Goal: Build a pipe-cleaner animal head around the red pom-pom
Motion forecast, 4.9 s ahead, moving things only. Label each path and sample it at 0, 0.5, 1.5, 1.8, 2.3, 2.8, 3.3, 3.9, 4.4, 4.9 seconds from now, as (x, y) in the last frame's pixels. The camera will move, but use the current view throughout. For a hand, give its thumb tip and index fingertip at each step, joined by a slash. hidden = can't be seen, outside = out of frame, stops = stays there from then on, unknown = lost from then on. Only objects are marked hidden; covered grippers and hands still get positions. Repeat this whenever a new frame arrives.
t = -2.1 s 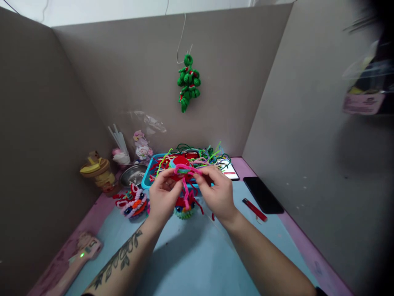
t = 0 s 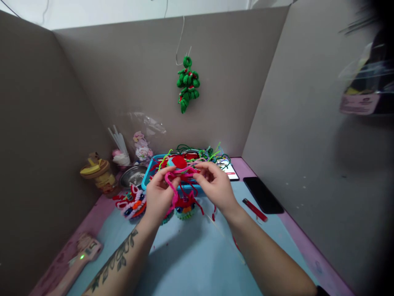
hot pink pipe cleaner: (174, 179) (174, 178) (172, 177) (171, 177) (189, 170) (188, 149) (199, 156) (206, 166) (202, 158) (213, 165)
left hand: (182, 178)/(177, 168) (184, 180)/(177, 168) (183, 179)/(179, 169) (185, 181)/(181, 171) (183, 179)/(179, 170) (186, 181)/(180, 172) (184, 180)/(178, 172) (180, 180)/(176, 172) (181, 178)/(176, 169) (187, 184)/(185, 174)
right hand: (195, 173)/(193, 171) (197, 171)/(199, 175) (194, 176)/(188, 175) (196, 177)/(190, 178) (194, 176)/(189, 177) (195, 175)/(190, 177) (194, 177)/(190, 179) (187, 178)/(185, 176) (187, 178)/(186, 173) (189, 179)/(188, 180)

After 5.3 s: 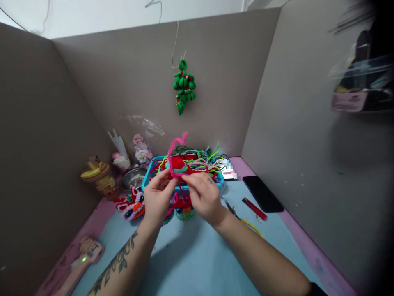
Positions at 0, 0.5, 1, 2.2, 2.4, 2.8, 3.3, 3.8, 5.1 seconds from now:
hot pink pipe cleaner: (172, 148) (202, 165) (176, 195) (186, 165) (191, 164) (201, 164) (192, 159) (206, 161) (185, 150)
left hand: (178, 179)/(173, 168) (183, 183)/(180, 173) (182, 182)/(179, 172) (182, 181)/(173, 172) (181, 181)/(174, 171) (184, 183)/(178, 174) (178, 179)/(172, 170) (178, 178)/(170, 169) (179, 178)/(175, 172)
right hand: (190, 185)/(178, 179) (190, 181)/(185, 181) (195, 180)/(185, 182) (190, 177)/(185, 177) (186, 178)/(185, 178) (184, 177)/(185, 184) (181, 184)/(180, 181) (192, 173)/(190, 171) (185, 177)/(184, 176)

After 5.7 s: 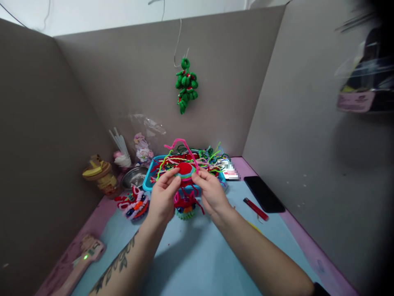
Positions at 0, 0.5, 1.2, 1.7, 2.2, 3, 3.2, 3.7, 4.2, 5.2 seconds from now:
red pom-pom head with teal and green rim: (185, 170) (185, 170) (184, 168) (182, 169) (186, 172) (185, 174) (184, 171) (177, 164) (183, 169) (175, 170)
hot pink pipe cleaner: (187, 147) (185, 149) (187, 148) (188, 149) (189, 153) (195, 155) (194, 155) (185, 148) (183, 148) (180, 148)
left hand: (182, 178)/(178, 169) (184, 179)/(179, 170) (182, 178)/(176, 167) (182, 178)/(176, 169) (184, 184)/(180, 170) (184, 186)/(183, 173) (182, 181)/(178, 171) (174, 177)/(165, 170) (182, 179)/(172, 170) (177, 175)/(167, 172)
right hand: (191, 173)/(190, 178) (191, 172)/(189, 178) (189, 174)/(192, 180) (192, 177)/(189, 176) (190, 180)/(186, 179) (190, 181)/(187, 182) (192, 176)/(191, 172) (193, 171)/(193, 172) unknown

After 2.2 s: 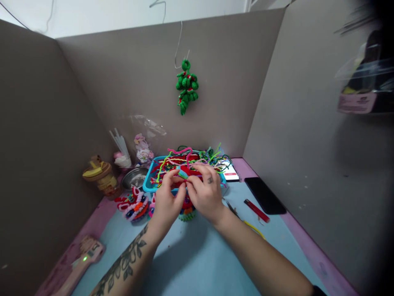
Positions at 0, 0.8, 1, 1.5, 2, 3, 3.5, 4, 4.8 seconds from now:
red pom-pom head with teal and green rim: (186, 173) (186, 174) (184, 172) (178, 165) (184, 170) (176, 171) (193, 184) (186, 214) (188, 217)
hot pink pipe cleaner: (189, 154) (195, 156) (195, 156) (186, 149) (184, 149) (180, 149) (201, 165) (199, 195) (201, 200)
left hand: (185, 185)/(180, 171) (184, 187)/(184, 174) (182, 182)/(178, 171) (175, 178)/(165, 171) (183, 180)/(173, 171) (177, 176)/(167, 173) (193, 192)/(185, 183) (187, 223)/(180, 208) (188, 227)/(187, 218)
right hand: (190, 181)/(186, 180) (190, 182)/(187, 183) (192, 177)/(191, 173) (193, 172)/(194, 173) unknown

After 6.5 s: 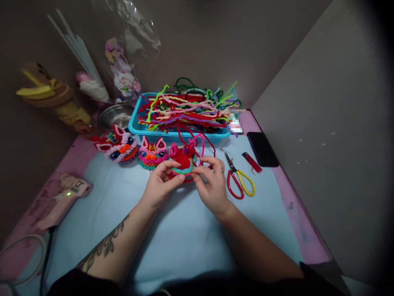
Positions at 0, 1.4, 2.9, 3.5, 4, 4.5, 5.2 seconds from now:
hot pink pipe cleaner: (202, 146) (214, 182) (203, 192) (212, 183) (210, 183) (211, 183) (210, 186)
right hand: (195, 173)/(192, 172) (208, 165)/(205, 155) (195, 182)/(193, 182) (200, 169)/(206, 169) (199, 169)/(201, 166) (199, 168)/(202, 169) (195, 173)/(202, 177)

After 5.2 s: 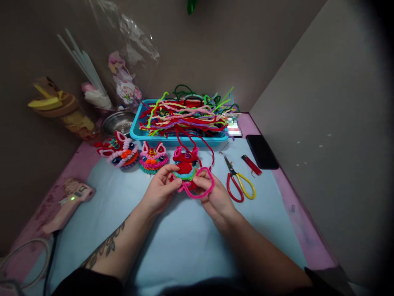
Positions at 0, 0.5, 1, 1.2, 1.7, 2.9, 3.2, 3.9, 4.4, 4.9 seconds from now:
hot pink pipe cleaner: (208, 190) (200, 182) (205, 191) (204, 189) (200, 193) (189, 188) (193, 188) (192, 189) (188, 186) (185, 188)
right hand: (193, 177)/(200, 181) (197, 172)/(199, 160) (199, 172)/(196, 170) (200, 171)/(197, 169) (195, 176)/(196, 180) (193, 179)/(193, 180) (193, 178)/(192, 178) (195, 176)/(195, 177) (197, 179)/(191, 173) (195, 177)/(194, 179)

